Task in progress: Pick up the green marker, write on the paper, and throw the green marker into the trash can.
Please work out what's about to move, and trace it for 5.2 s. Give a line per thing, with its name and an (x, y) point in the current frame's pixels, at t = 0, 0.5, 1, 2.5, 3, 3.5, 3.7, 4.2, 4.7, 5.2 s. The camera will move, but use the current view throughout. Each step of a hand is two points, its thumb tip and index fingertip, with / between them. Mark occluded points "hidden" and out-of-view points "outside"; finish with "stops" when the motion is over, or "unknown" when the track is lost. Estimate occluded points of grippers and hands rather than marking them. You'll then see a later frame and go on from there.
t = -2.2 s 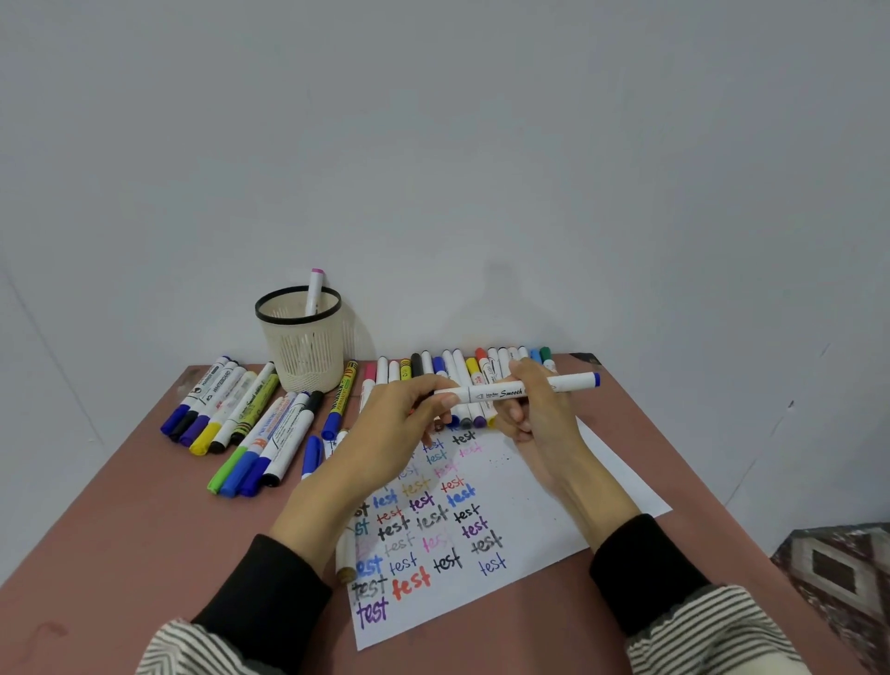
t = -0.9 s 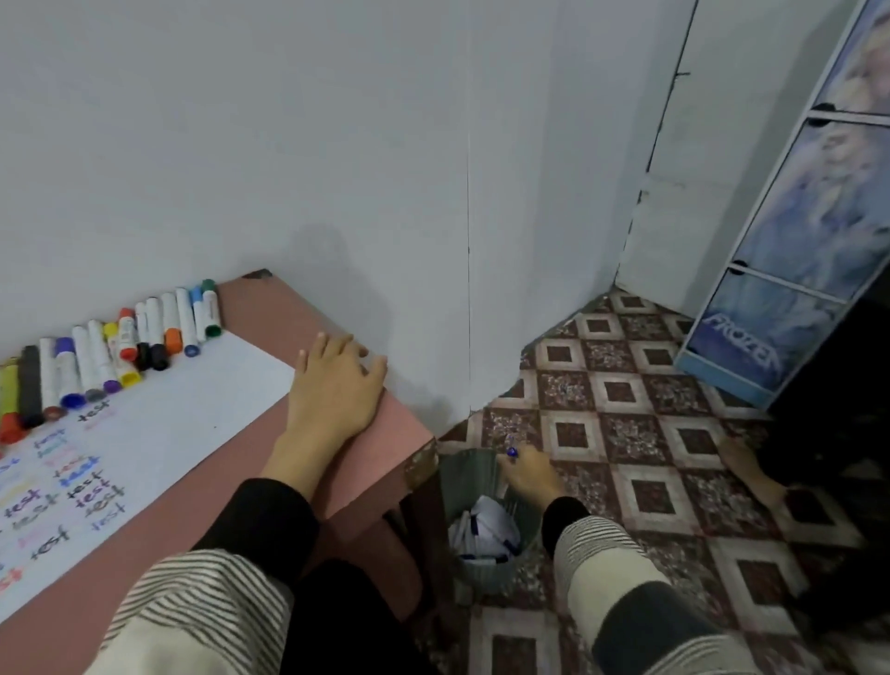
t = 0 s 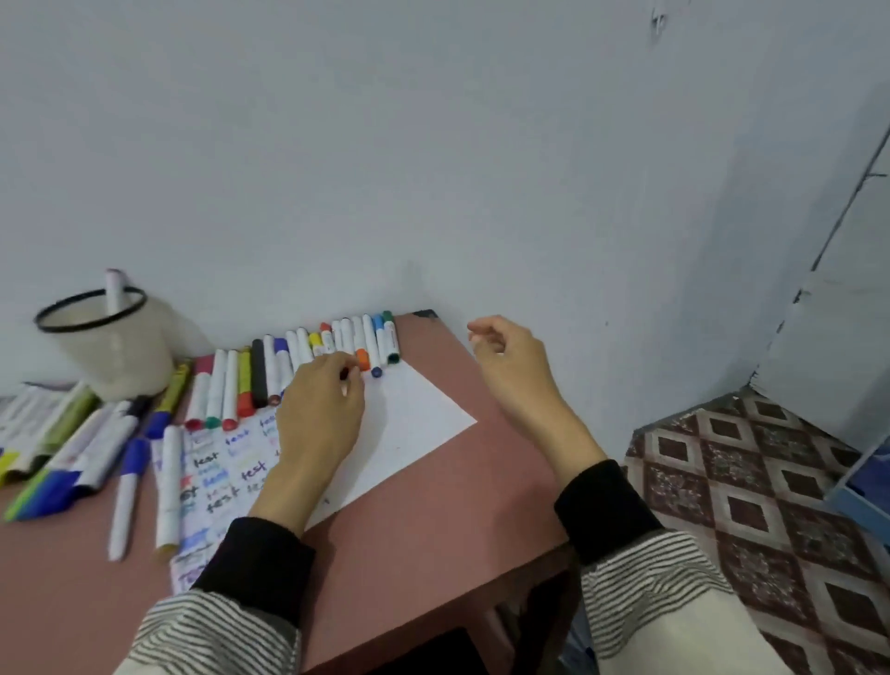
green marker: (391, 337) (391, 337) (376, 304) (289, 384) (341, 357) (338, 374) (337, 376) (341, 374) (342, 363) (344, 364)
left hand: (344, 367)/(351, 361) (227, 396)/(227, 384) (203, 368)/(217, 359) (275, 403)/(236, 435) (187, 358)/(199, 379) (163, 353)/(187, 376) (163, 355)/(187, 380) (168, 356)/(191, 380) (175, 358)/(191, 383) (177, 358)/(194, 381)
right hand: (471, 335)/(458, 324) (381, 340)/(399, 340) (378, 324)/(382, 321) (278, 321)/(278, 356) (285, 342)/(295, 369) (287, 388)/(306, 409) (290, 389)/(302, 410) (296, 384)/(311, 407) (307, 382)/(316, 394) (311, 379)/(318, 393)

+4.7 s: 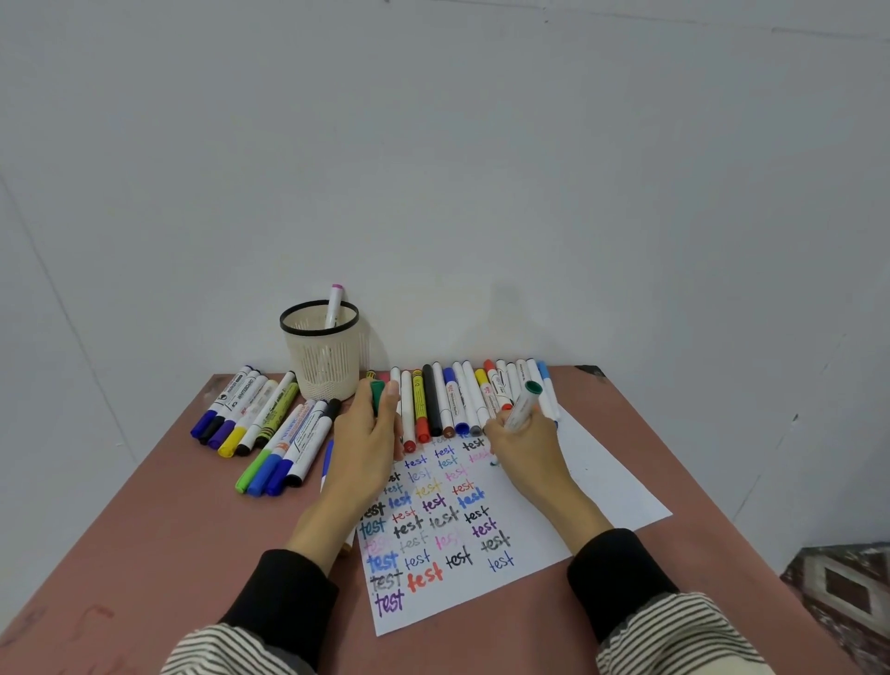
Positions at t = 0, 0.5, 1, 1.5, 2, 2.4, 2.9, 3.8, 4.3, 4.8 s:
green marker: (520, 411) (521, 412) (550, 400) (480, 406) (475, 407) (481, 398) (479, 402) (854, 627) hidden hidden
left hand: (394, 379)/(395, 403) (395, 379)/(399, 402) (419, 400)/(431, 374) (429, 411)/(434, 399) (430, 413)/(439, 408) (431, 396)/(440, 416) (425, 403)/(428, 404) (734, 508)/(714, 497) (733, 506)/(715, 498) (600, 434)/(594, 428)
right hand: (488, 424)/(503, 440) (492, 421)/(503, 439) (516, 375)/(511, 398) (478, 397)/(471, 401) (468, 399)/(466, 403) (472, 389)/(465, 393) (500, 377)/(485, 393) (885, 618)/(875, 628) outside (764, 451)/(737, 434)

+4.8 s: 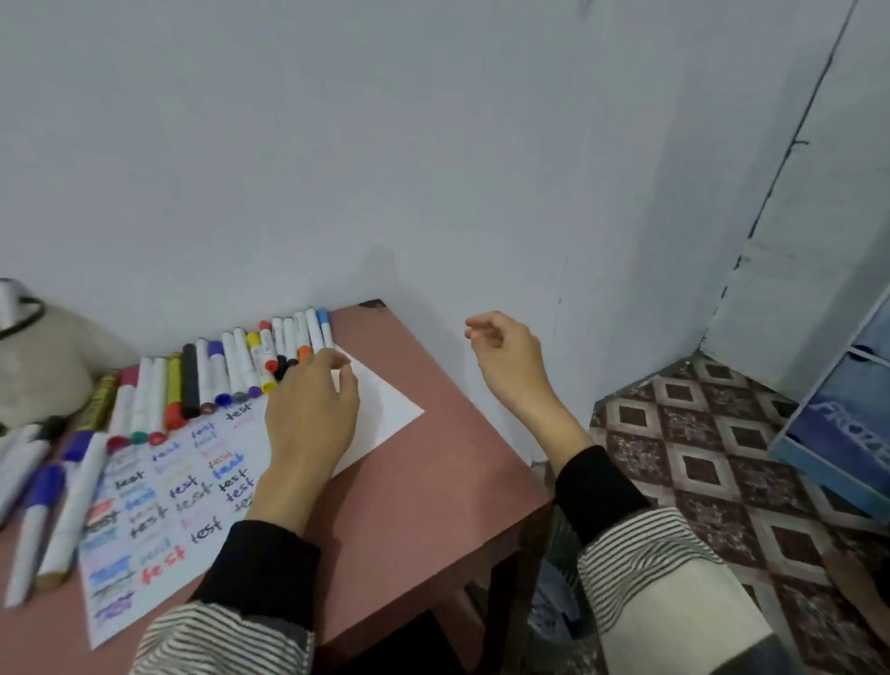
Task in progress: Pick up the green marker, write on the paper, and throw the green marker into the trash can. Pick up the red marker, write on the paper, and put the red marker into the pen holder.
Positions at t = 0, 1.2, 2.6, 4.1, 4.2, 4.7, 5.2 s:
red marker: (268, 347) (296, 326) (248, 361) (289, 368) stops
left hand: (352, 364)/(353, 360) (117, 388)/(116, 386) (186, 393)/(180, 415) (140, 389)/(161, 401) stops
right hand: (490, 337)/(474, 330) (291, 312)/(297, 324) (238, 343)/(245, 363) (242, 395)/(258, 405) (241, 395)/(256, 407) (247, 391)/(260, 401) (249, 388)/(266, 400)

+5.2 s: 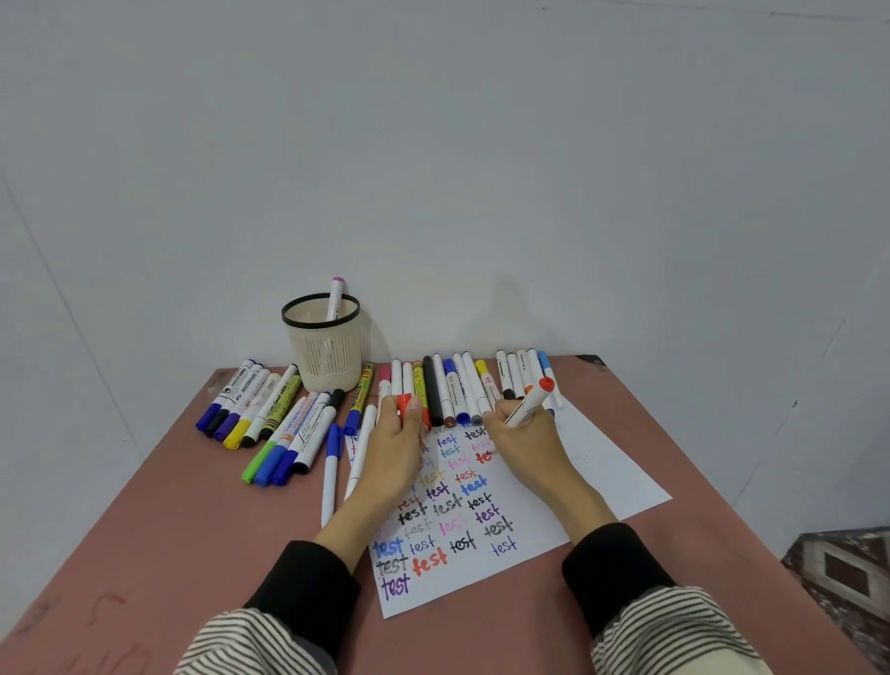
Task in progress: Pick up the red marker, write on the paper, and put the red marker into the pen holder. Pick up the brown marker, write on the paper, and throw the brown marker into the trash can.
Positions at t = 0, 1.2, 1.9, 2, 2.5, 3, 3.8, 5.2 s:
red marker: (528, 405) (559, 400) (511, 408) (509, 408) (511, 394) (352, 335) (331, 317) (331, 317)
white marker with brown end: (359, 452) (359, 452) (359, 452) (359, 452) (359, 452) (359, 452) (359, 452) (472, 409)
left hand: (417, 388)/(414, 401) (430, 394)/(442, 391) (464, 424)/(464, 420) (460, 422)/(465, 419) (449, 399)/(462, 403) (342, 330)/(338, 326) (344, 351)/(340, 346) (460, 420)/(457, 407)
right hand: (488, 414)/(510, 431) (498, 374)/(510, 397) (501, 379)/(503, 390) (499, 381)/(504, 396) (492, 369)/(493, 383) (480, 409)/(480, 382) (474, 426)/(471, 385) (512, 369)/(502, 397)

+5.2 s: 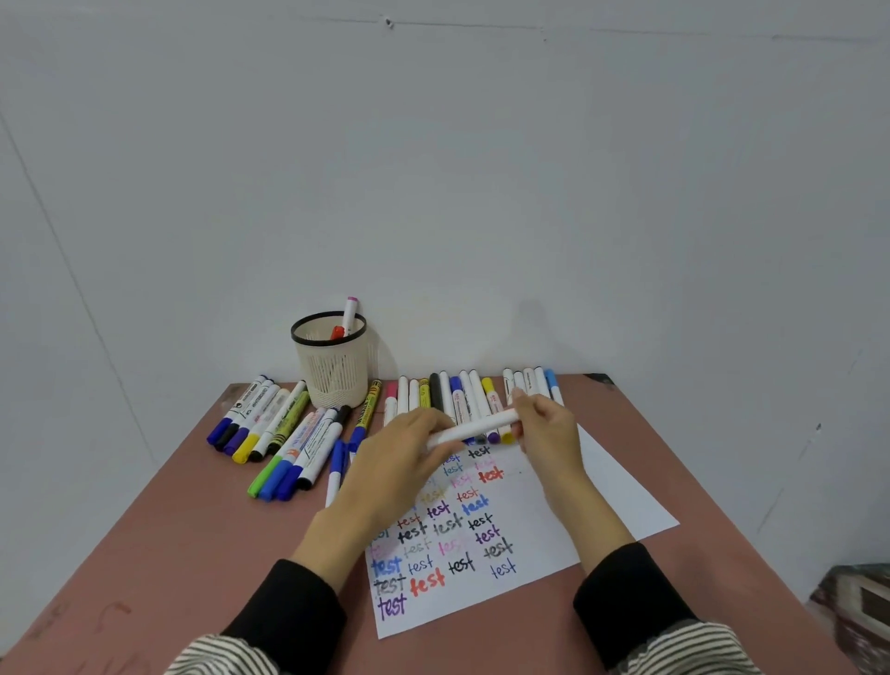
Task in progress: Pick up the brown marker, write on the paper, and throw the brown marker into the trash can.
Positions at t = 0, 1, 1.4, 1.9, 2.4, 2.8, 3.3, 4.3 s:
white marker with brown end: (473, 427) (492, 444) (509, 427) (540, 431) (537, 428) (543, 426) (548, 424) (552, 424)
left hand: (461, 438)/(459, 425) (474, 459)/(446, 474) (476, 457)/(457, 460) (418, 409)/(421, 449) (417, 408)/(419, 449) (418, 409)/(419, 449) (419, 409)/(421, 447) (420, 409)/(427, 435)
right hand: (515, 388)/(504, 416) (517, 417)/(521, 417) (505, 389)/(498, 422) (489, 410)/(487, 438) (492, 445)/(512, 459) (495, 440)/(514, 455) (503, 437)/(520, 452) (509, 429)/(522, 452)

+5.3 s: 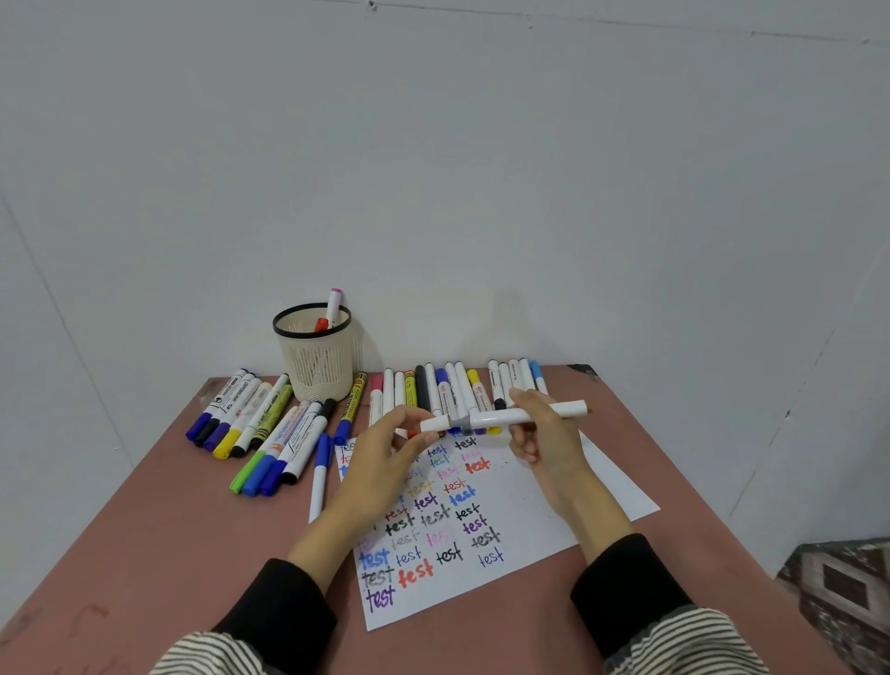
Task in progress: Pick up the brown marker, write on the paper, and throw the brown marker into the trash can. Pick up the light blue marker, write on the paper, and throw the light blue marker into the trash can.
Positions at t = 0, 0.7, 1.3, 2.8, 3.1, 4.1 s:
white marker with brown end: (519, 415) (497, 419) (494, 414) outside hidden hidden
left hand: (434, 427)/(439, 418) (435, 433)/(443, 420) (428, 425)/(437, 410) (755, 526)/(704, 482) (730, 488)/(712, 474) (407, 401)/(418, 390)
right hand: (509, 393)/(511, 408) (492, 393)/(497, 410) (488, 392)/(490, 408) outside (813, 672)/(802, 647) (493, 450)/(538, 420)

